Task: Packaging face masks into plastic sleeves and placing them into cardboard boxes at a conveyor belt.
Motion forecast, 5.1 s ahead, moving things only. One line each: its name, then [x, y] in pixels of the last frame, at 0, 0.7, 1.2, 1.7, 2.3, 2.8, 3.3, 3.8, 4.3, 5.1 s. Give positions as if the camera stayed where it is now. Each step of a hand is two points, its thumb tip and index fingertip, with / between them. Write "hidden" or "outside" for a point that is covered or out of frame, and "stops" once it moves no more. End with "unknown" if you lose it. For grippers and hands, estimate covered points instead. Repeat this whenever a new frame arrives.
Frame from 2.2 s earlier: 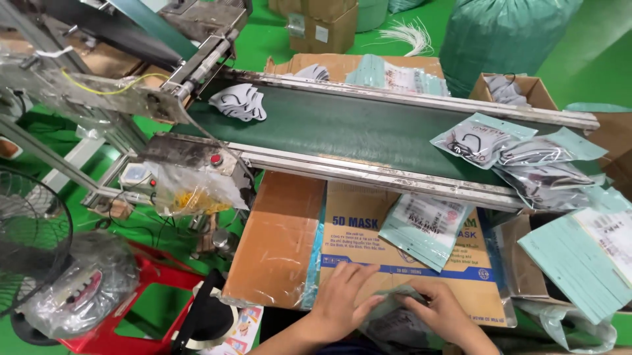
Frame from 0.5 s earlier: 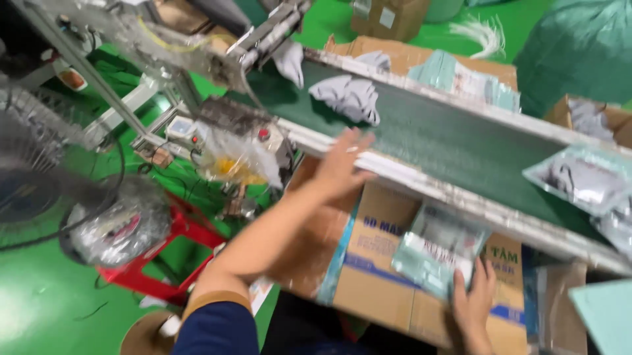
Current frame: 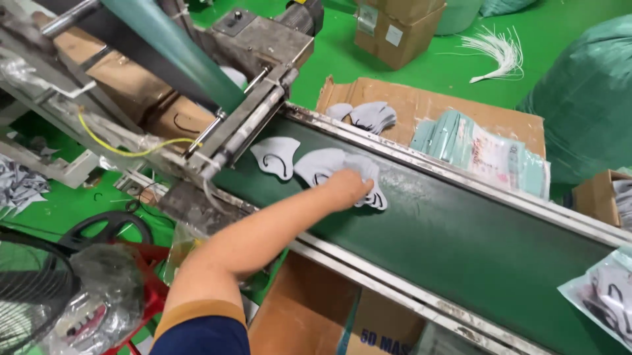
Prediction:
stack of grey masks: [341, 176] [362, 352] outside outside outside outside outside outside outside outside
left hand: [355, 193]/[365, 184] [349, 284]/[337, 246] outside outside outside outside outside outside outside outside

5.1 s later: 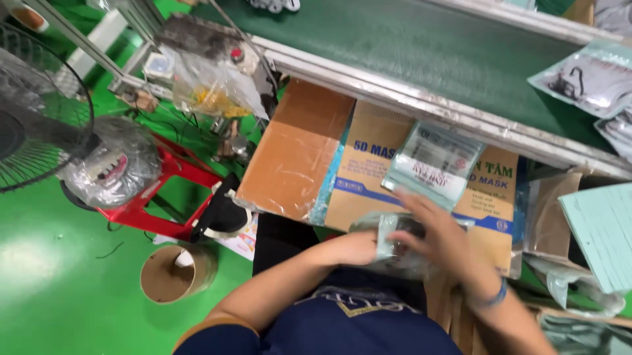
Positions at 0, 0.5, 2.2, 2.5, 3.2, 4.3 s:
stack of grey masks: [405, 247] [392, 252] [583, 103] stops
plastic mask sleeve: [400, 245] [390, 246] [571, 108] stops
stack of grey masks: [275, 4] hidden [332, 3] [321, 3] [342, 79] [339, 182]
left hand: [399, 253]/[408, 230] [376, 225]/[373, 210] [357, 67]/[373, 19] [343, 33]/[345, 14] [327, 69]/[328, 75] [344, 201]/[332, 160]
right hand: [389, 235]/[390, 206] [392, 217]/[396, 215] unknown

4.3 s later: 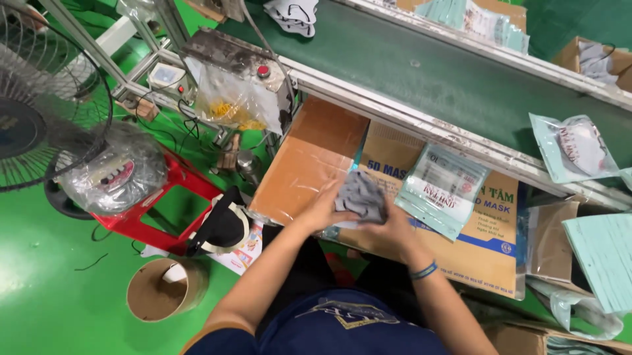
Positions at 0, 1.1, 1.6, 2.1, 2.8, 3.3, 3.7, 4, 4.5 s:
stack of grey masks: [360, 198] [340, 217] [385, 254] [394, 223] [400, 208] [398, 256] [385, 260] [385, 266] [396, 256]
plastic mask sleeve: hidden [437, 188] [424, 181] [423, 214] [401, 209] [400, 254] [388, 257] [387, 263] [398, 254]
left hand: [356, 218]/[346, 177] [347, 221]/[351, 189] [390, 254]/[399, 235] [389, 224]/[404, 213] [376, 223]/[386, 218] [394, 255]/[397, 245] [383, 256]/[380, 249] [385, 261]/[381, 253] [378, 252]/[376, 243]
right hand: [359, 225]/[371, 195] [429, 222]/[428, 211] [427, 208]/[429, 198] [436, 208]/[425, 202] [374, 239]/[373, 215] [415, 259]/[411, 245] [402, 257]/[396, 251] [405, 258]/[400, 253] [421, 259]/[421, 226]

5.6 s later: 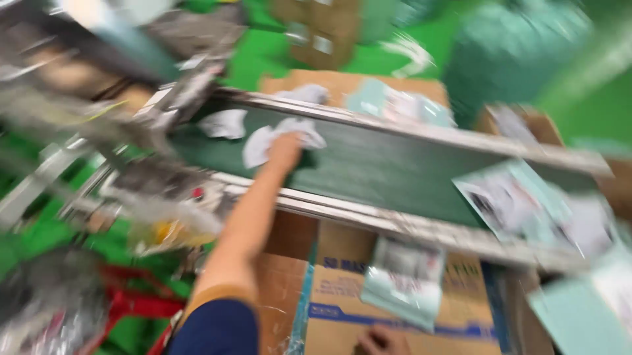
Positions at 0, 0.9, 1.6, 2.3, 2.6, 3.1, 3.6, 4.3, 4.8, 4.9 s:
stack of grey masks: [283, 140] [329, 334] outside outside outside outside outside [353, 347] outside outside
plastic mask sleeve: hidden hidden hidden hidden [405, 287] [398, 281] [399, 279] [398, 307] [366, 341] outside
left hand: [296, 139]/[299, 137] [329, 341]/[321, 300] outside/[330, 326] [342, 354]/[352, 339] [327, 343]/[336, 319] outside/[384, 347] outside/[398, 342] [351, 313]/[351, 302] [358, 336]/[375, 333] outside
right hand: [362, 338]/[366, 342] [335, 342]/[341, 302] outside/[353, 335] outside/[373, 331] [398, 345]/[396, 316] [406, 319]/[408, 317] [409, 302]/[406, 296] [370, 324]/[367, 299] outside outside

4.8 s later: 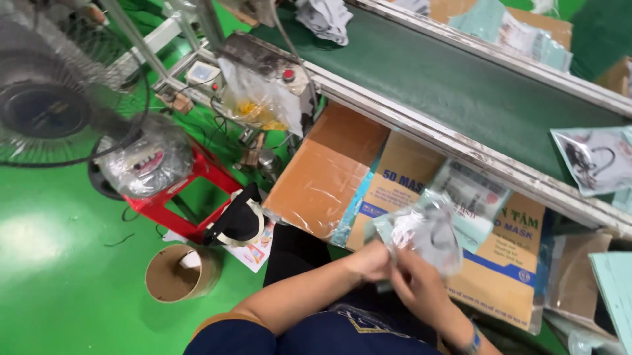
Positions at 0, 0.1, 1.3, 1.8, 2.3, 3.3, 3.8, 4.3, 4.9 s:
stack of grey masks: [423, 235] [422, 258] hidden hidden hidden hidden hidden hidden hidden
plastic mask sleeve: [419, 237] [419, 258] hidden hidden hidden hidden hidden hidden hidden
dark green thermos bottle: [270, 164] [270, 164] [270, 164] [276, 180] [239, 174] [416, 263] [441, 253] [409, 252] [419, 217]
steel thermos cup: [267, 157] [267, 157] [267, 157] [273, 173] [214, 172] [391, 233] [331, 166] [336, 173] hidden
steel thermos screw lid: hidden hidden hidden hidden hidden hidden [432, 220] [401, 221] [373, 179]
left hand: [407, 237]/[421, 242] [411, 275]/[424, 269] [249, 181]/[237, 177] [286, 178]/[269, 168] [239, 187]/[208, 166] [413, 243]/[407, 221] [341, 184]/[331, 146] [421, 232]/[405, 201] [385, 202]/[371, 153]
right hand: [404, 267]/[405, 242] [410, 272]/[414, 241] [512, 181]/[507, 176] unknown

